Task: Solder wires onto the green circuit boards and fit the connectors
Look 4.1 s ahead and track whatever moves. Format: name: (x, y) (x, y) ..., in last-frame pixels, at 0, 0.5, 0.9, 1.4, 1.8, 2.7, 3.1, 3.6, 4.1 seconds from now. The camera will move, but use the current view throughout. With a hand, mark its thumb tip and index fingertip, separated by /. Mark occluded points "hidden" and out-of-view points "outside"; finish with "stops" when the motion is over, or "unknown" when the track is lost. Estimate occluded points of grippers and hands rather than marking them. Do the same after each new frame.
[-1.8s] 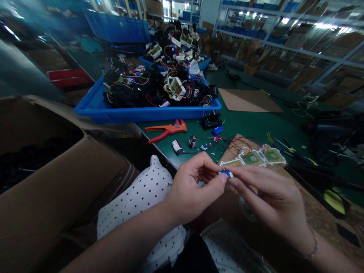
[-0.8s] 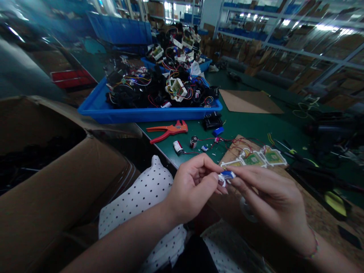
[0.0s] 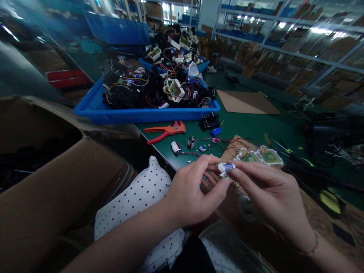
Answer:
small blue and white connector: (226, 168) (227, 174) (228, 175) (225, 175) (227, 170) (226, 169) (249, 157) (274, 155) (225, 181)
left hand: (226, 181)/(224, 165) (218, 183)/(223, 178) (222, 178)/(225, 184) (222, 176)/(219, 187) (218, 170)/(217, 181) (222, 172)/(218, 183) (206, 169)/(205, 174) (198, 162)/(198, 165) (174, 147)/(178, 135)
right hand: (232, 175)/(227, 164) (233, 181)/(223, 172) (232, 180)/(223, 172) (230, 181)/(223, 173) (230, 176)/(223, 166) (228, 176)/(227, 170) (249, 163)/(248, 158) (281, 157)/(275, 152) (233, 193)/(227, 180)

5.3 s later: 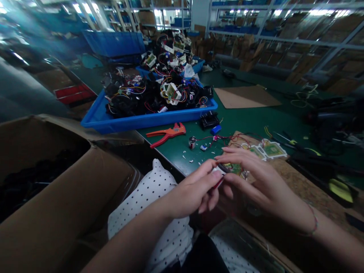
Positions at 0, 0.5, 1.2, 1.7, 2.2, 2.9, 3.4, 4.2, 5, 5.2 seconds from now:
white battery with black cap and wires: (218, 174) (217, 178) (217, 180) (217, 180) (217, 181) (216, 182) (216, 181) stops
left hand: (222, 171)/(229, 173) (218, 182)/(225, 182) (217, 185)/(223, 188) (218, 187)/(223, 187) (219, 187)/(223, 187) (215, 190)/(222, 188) (217, 190)/(219, 191) (219, 183)/(220, 186) (213, 183)/(223, 181) (214, 183)/(223, 179)
right hand: (227, 177)/(219, 162) (226, 184)/(216, 169) (228, 186)/(218, 170) (227, 185)/(216, 170) (228, 187)/(218, 171) (228, 188)/(218, 172) (227, 187)/(216, 172) stops

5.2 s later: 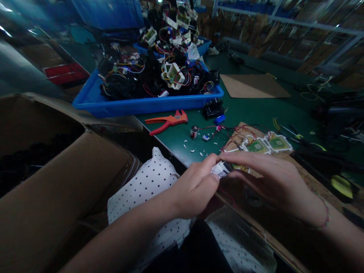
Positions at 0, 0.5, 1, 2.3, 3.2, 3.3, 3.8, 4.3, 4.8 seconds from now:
left hand: (219, 174)/(228, 170) (216, 172)/(225, 174) (216, 171)/(224, 174) (215, 171)/(223, 174) (214, 174)/(225, 178) (216, 173)/(227, 176) (219, 181)/(232, 176) (223, 183)/(232, 174) (227, 185)/(233, 175)
right hand: (233, 176)/(225, 161) (233, 177)/(224, 162) (238, 179)/(225, 166) (241, 180)/(225, 166) (240, 176)/(226, 164) (241, 174)/(228, 163) (241, 177)/(228, 163) stops

